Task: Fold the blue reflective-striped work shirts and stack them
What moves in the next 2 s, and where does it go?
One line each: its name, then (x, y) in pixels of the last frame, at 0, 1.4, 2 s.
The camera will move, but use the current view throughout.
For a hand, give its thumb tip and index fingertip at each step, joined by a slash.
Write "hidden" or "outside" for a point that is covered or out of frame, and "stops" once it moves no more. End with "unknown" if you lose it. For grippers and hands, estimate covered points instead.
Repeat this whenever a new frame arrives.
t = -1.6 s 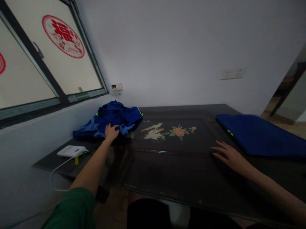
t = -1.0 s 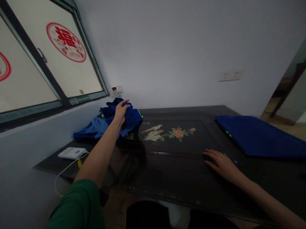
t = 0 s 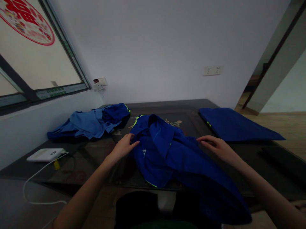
blue work shirt with reflective chest stripes: (177, 159) (161, 169) (163, 173)
left hand: (138, 141)/(136, 137) (122, 136)/(118, 136) (116, 143)/(112, 144)
right hand: (200, 143)/(196, 143) (164, 134)/(163, 127) (193, 138)/(188, 137)

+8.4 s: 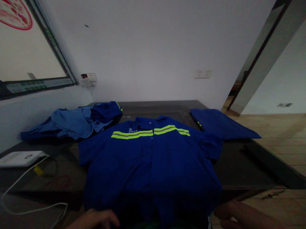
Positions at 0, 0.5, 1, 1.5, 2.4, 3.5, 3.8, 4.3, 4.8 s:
blue work shirt with reflective chest stripes: (152, 162) (153, 165) (153, 160) (153, 159) (153, 162) (156, 156) (156, 157) (156, 158) (155, 160)
left hand: (105, 201)/(112, 195) (138, 116)/(139, 113) (142, 119)/(142, 119) (141, 112)/(142, 112) (147, 127)/(147, 128) (149, 121)/(151, 121) (154, 117)/(153, 120) (155, 114)/(154, 117) (160, 152)/(154, 157)
right hand: (223, 221)/(217, 216) (164, 113)/(163, 113) (159, 110)/(162, 115) (165, 113)/(165, 112) (162, 123)/(160, 124) (159, 111)/(157, 113) (155, 119)/(154, 119) stops

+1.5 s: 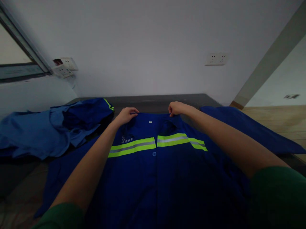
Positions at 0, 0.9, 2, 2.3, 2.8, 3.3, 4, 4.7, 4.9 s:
blue work shirt with reflective chest stripes: (156, 178) (155, 183) (160, 176) (159, 175) (159, 175) (159, 183) (152, 190) (153, 180) (151, 178)
left hand: (137, 115)/(138, 114) (146, 137)/(146, 137) (149, 127)/(152, 127) (155, 120)/(153, 125) (156, 117)/(155, 121) (170, 190)/(159, 195) (161, 215)/outside (132, 124)/(133, 122) (131, 122)/(129, 125)
right hand: (171, 116)/(170, 114) (167, 131)/(165, 132) (163, 115)/(161, 117) (158, 125)/(155, 125) (157, 121)/(155, 120) (157, 123)/(155, 121) (152, 133)/(152, 130) (184, 129)/(186, 129) (180, 132)/(185, 134)

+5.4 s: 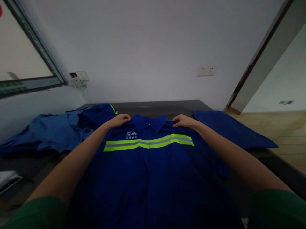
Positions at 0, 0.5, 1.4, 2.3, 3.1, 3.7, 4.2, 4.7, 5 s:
blue work shirt with reflective chest stripes: (149, 175) (146, 213) outside hidden (149, 184) (148, 184) (146, 182) stops
left hand: (132, 120)/(130, 123) (62, 82)/(88, 86) unknown
right hand: (173, 127)/(172, 127) (226, 115)/(204, 104) unknown

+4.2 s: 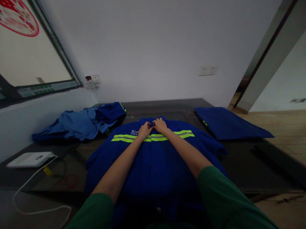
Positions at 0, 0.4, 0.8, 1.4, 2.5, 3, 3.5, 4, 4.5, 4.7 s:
left hand: (152, 127)/(151, 125) (151, 127)/(151, 125) (151, 128)/(151, 125) (151, 128)/(152, 126) (151, 128)/(152, 126) (150, 126)/(152, 124) (167, 128)/(167, 123) stops
right hand: (153, 126)/(153, 124) (193, 125)/(192, 126) (199, 134)/(198, 135) (205, 123)/(199, 115) unknown

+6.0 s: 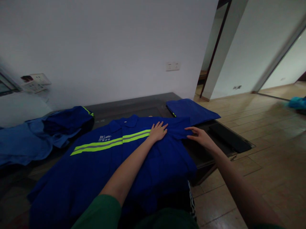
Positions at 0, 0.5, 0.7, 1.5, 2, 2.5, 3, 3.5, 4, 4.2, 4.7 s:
blue work shirt with reflective chest stripes: (123, 169) (123, 170) (123, 170) (124, 168) (125, 167) (126, 168) (126, 166) (127, 166) stops
left hand: (167, 129)/(168, 124) (167, 129)/(168, 124) (168, 129)/(167, 124) (141, 122)/(143, 118) (130, 125)/(130, 124) stops
right hand: (186, 136)/(185, 129) (188, 136)/(190, 133) (188, 135)/(193, 135) (188, 135)/(193, 136) (191, 135)/(195, 138) (193, 136)/(195, 134) (186, 125)/(189, 121) (192, 130)/(187, 123) (189, 122)/(188, 120) (190, 122)/(188, 118) (185, 116)/(182, 113)

